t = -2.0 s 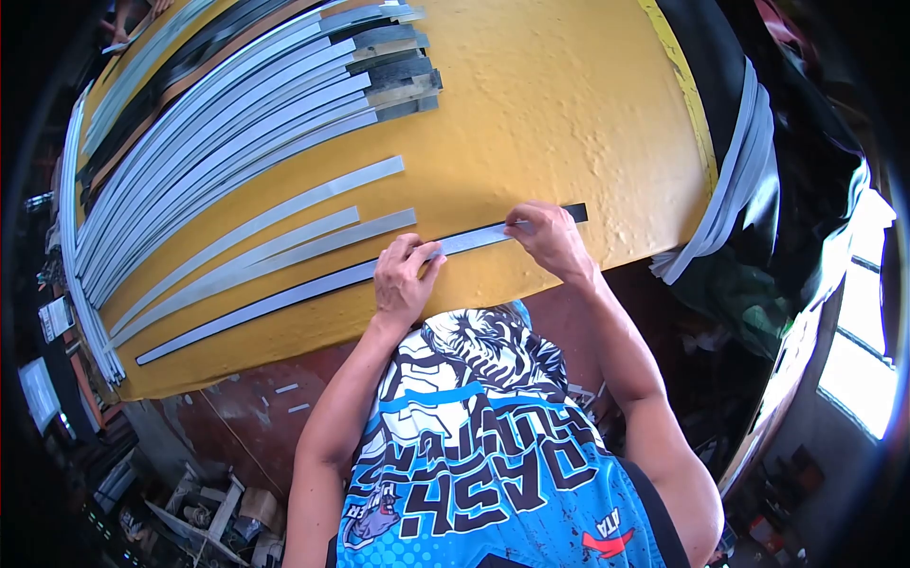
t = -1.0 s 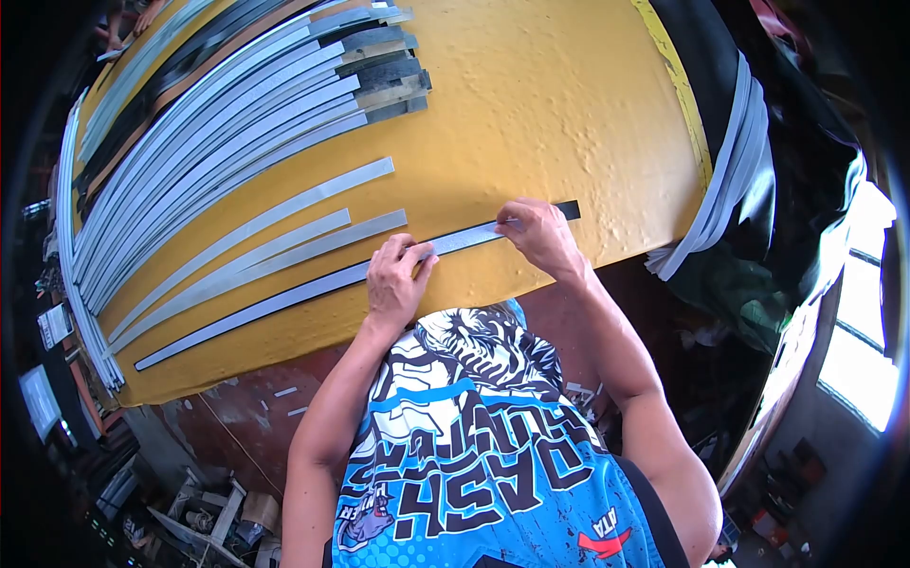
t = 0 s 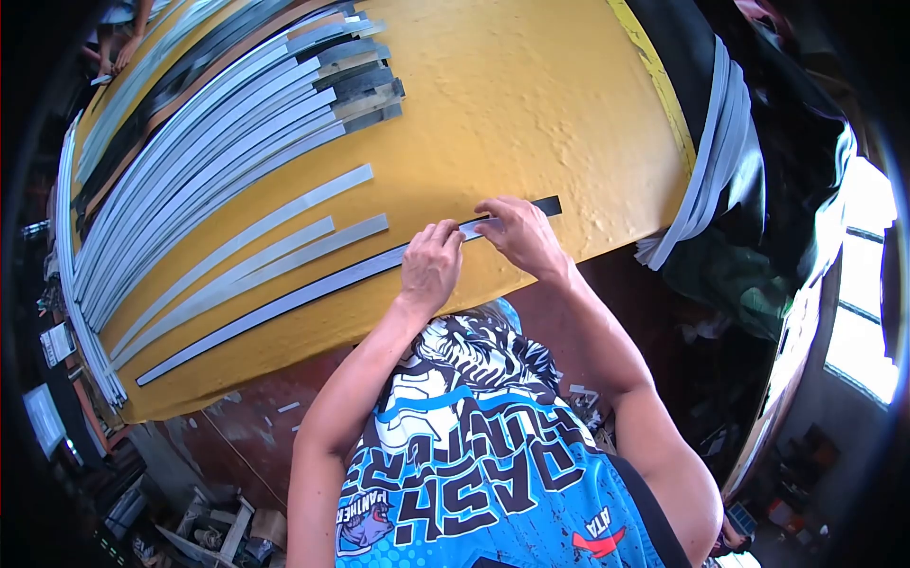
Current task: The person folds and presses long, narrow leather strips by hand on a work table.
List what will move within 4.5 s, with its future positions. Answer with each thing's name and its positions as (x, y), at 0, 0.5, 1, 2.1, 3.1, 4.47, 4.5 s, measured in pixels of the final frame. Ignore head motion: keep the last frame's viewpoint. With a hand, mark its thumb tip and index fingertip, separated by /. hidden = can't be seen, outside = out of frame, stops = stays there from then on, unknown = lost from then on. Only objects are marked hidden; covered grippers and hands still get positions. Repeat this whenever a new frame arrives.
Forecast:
left hand: (458, 244)/(461, 238) (463, 253)/(470, 232) (467, 270)/(469, 234) (269, 342)/(239, 317) (155, 380)/(140, 373) (147, 382)/(150, 382) (141, 383)/(144, 383)
right hand: (478, 226)/(481, 213) (528, 209)/(533, 203) (471, 269)/(473, 228) (447, 268)/(464, 221) (478, 217)/(534, 198) (510, 194)/(501, 204) (507, 190)/(498, 197)

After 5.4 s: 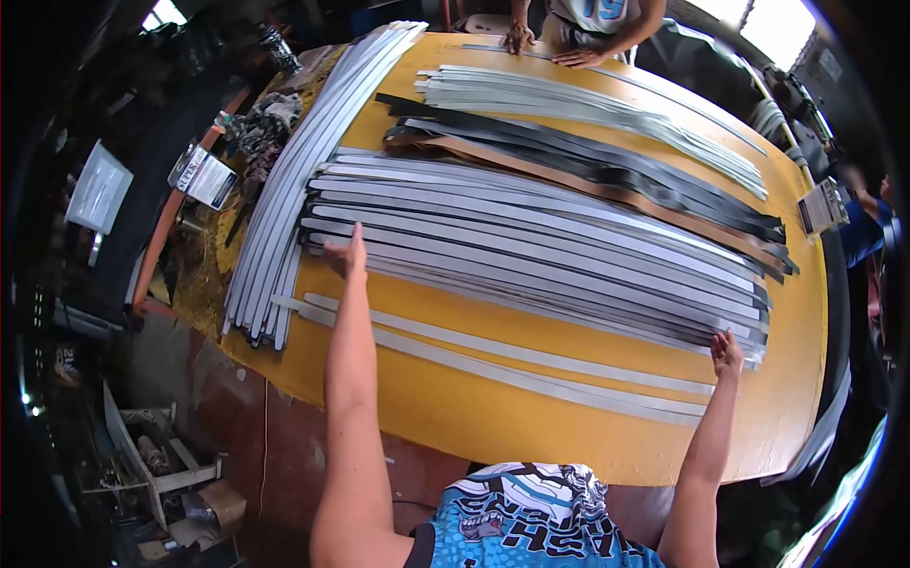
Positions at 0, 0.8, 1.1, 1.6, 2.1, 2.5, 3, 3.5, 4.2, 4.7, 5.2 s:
left hand: (358, 224)/(326, 241) (363, 229)/(321, 228) (336, 227)/(297, 220) (309, 219)/(287, 216) (299, 215)/(290, 218) (304, 220)/(294, 218) (310, 223)/(308, 224) (314, 223)/(300, 226) (319, 234)/(302, 233) (324, 238)/(308, 231) (388, 185)/(380, 175)
right hand: (727, 326)/(723, 332) (720, 321)/(731, 326) (711, 328)/(739, 326) (714, 331)/(740, 323) (724, 331)/(742, 326) (727, 329)/(743, 326) (722, 329)/(741, 326) (695, 333)/(716, 332) (690, 334)/(713, 327) (692, 334)/(714, 326) (668, 351)/(680, 345)

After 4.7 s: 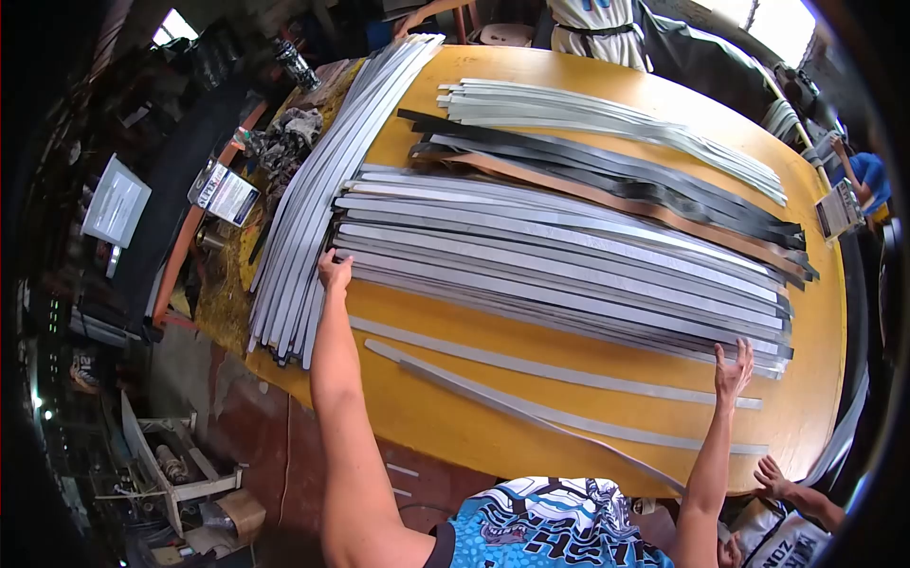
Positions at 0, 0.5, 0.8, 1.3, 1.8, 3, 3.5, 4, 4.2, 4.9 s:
black leather strip with gray lining: (560, 305) (591, 267) stops
brown leather strip: (619, 203) (619, 203) (619, 203) (634, 216) (645, 208) (662, 298) (648, 373) (631, 431) (598, 426) (569, 415)
left hand: (351, 256)/(334, 249) (417, 203)/(408, 193) (497, 182)/(497, 164) (489, 168)/(492, 164) (555, 115)/(551, 114) (475, 337)/(437, 338) unknown
right hand: (718, 346)/(740, 338) (696, 365)/(708, 358) (647, 394)/(657, 385) (659, 400)/(667, 391) (646, 371)/(646, 365) (844, 319)/(842, 309) unknown

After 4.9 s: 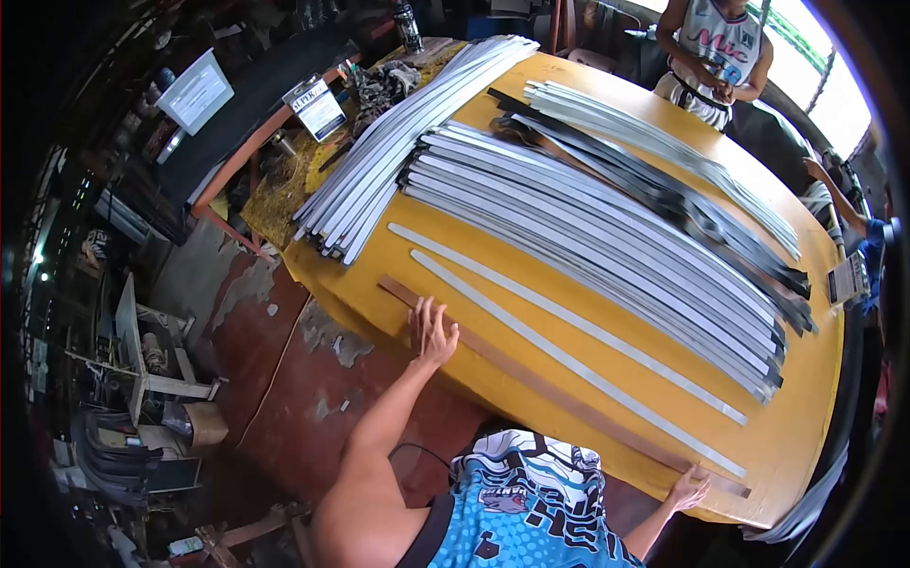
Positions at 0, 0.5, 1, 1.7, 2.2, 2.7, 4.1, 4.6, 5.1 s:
brown leather strip: (562, 399) (574, 412) (583, 428) (663, 462) (697, 471) (641, 418) (555, 398) (570, 398) (570, 398)
light gray strip: (576, 368) (576, 368) (576, 368) (576, 368) (576, 368) (576, 368) (576, 368) (559, 382) (560, 394)
left hand: (454, 326)/(443, 303) (454, 338)/(461, 322) (515, 346)/(528, 329) (761, 472)/(767, 463) unknown
right hand: (693, 466)/(708, 472) (716, 470)/(717, 493) (716, 482)/(723, 482) (725, 478)/(731, 470) (686, 486)/(699, 475) (755, 514)/(763, 500) (702, 469)/(713, 477) (720, 452)/(719, 465) (728, 479)/(726, 477)

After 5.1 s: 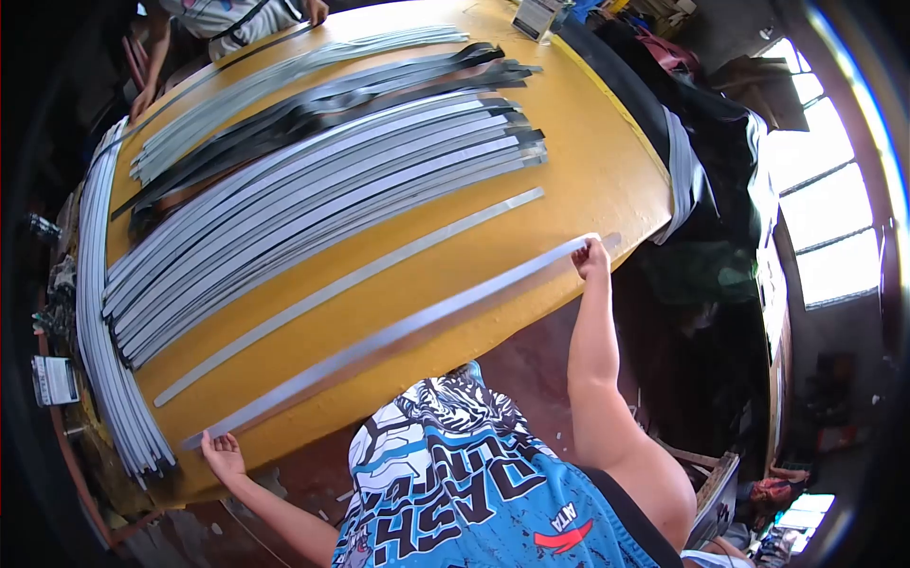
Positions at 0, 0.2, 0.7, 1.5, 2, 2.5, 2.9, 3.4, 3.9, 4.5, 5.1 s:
brown leather strip: (405, 342) (405, 342) (405, 342) (405, 342) (405, 342) (381, 329) (372, 336) (364, 343) (354, 351) (349, 355) (340, 359)
light gray strip: (398, 329) (396, 363) (383, 340) (314, 414) (140, 494) (138, 477) (116, 470) (120, 457) (123, 447) (130, 438) (132, 435)
left hand: (201, 430)/(207, 428) (213, 434)/(221, 429) (199, 450)/(189, 441) (232, 449)/(231, 443) (210, 444)/(216, 446) (195, 432)/(186, 420) (193, 432)/(177, 416) (191, 434)/(174, 417) (190, 433)/(175, 416) (196, 431)/(182, 418) (197, 430)/(184, 418)
right hand: (585, 237)/(582, 238) (589, 244)/(581, 242) (600, 216)/(589, 211) (521, 264)/(517, 251) (235, 446)/(233, 434) (218, 443)/(211, 432) (217, 432)/(207, 423) (219, 424)/(210, 415) stops

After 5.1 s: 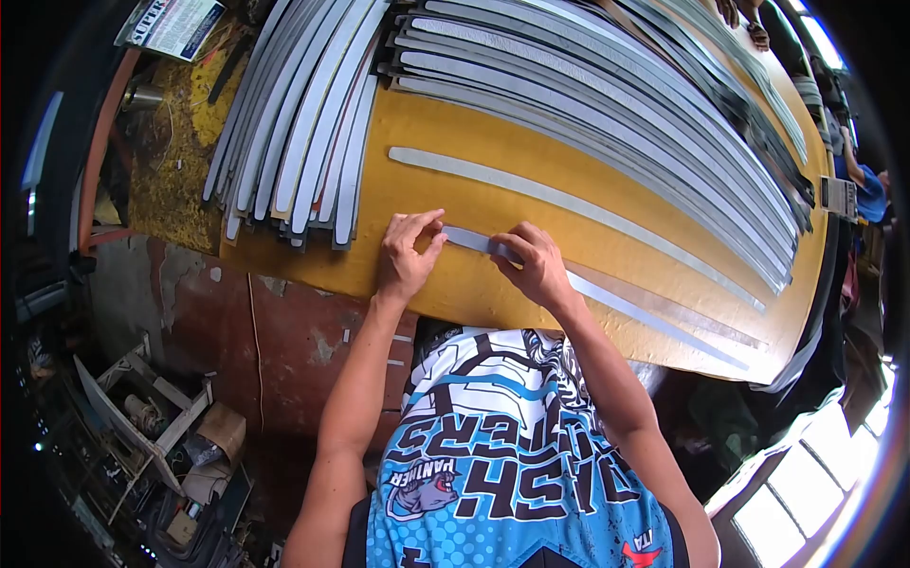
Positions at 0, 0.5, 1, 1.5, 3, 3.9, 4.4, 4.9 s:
light gray strip: (597, 293) (597, 294) (597, 294) (597, 294) (618, 294) (625, 294) stops
left hand: (441, 237)/(441, 212) (442, 234)/(440, 214) (442, 234)/(439, 215) (443, 233)/(439, 216) (455, 235)/(460, 228) (473, 244)/(473, 232) (472, 244)/(473, 233) (477, 251)/(495, 239)
right hand: (497, 258)/(496, 245) (497, 259)/(496, 245) (496, 258)/(496, 246) (497, 257)/(498, 247) (550, 278)/(555, 265) (559, 276)/(565, 266) stops

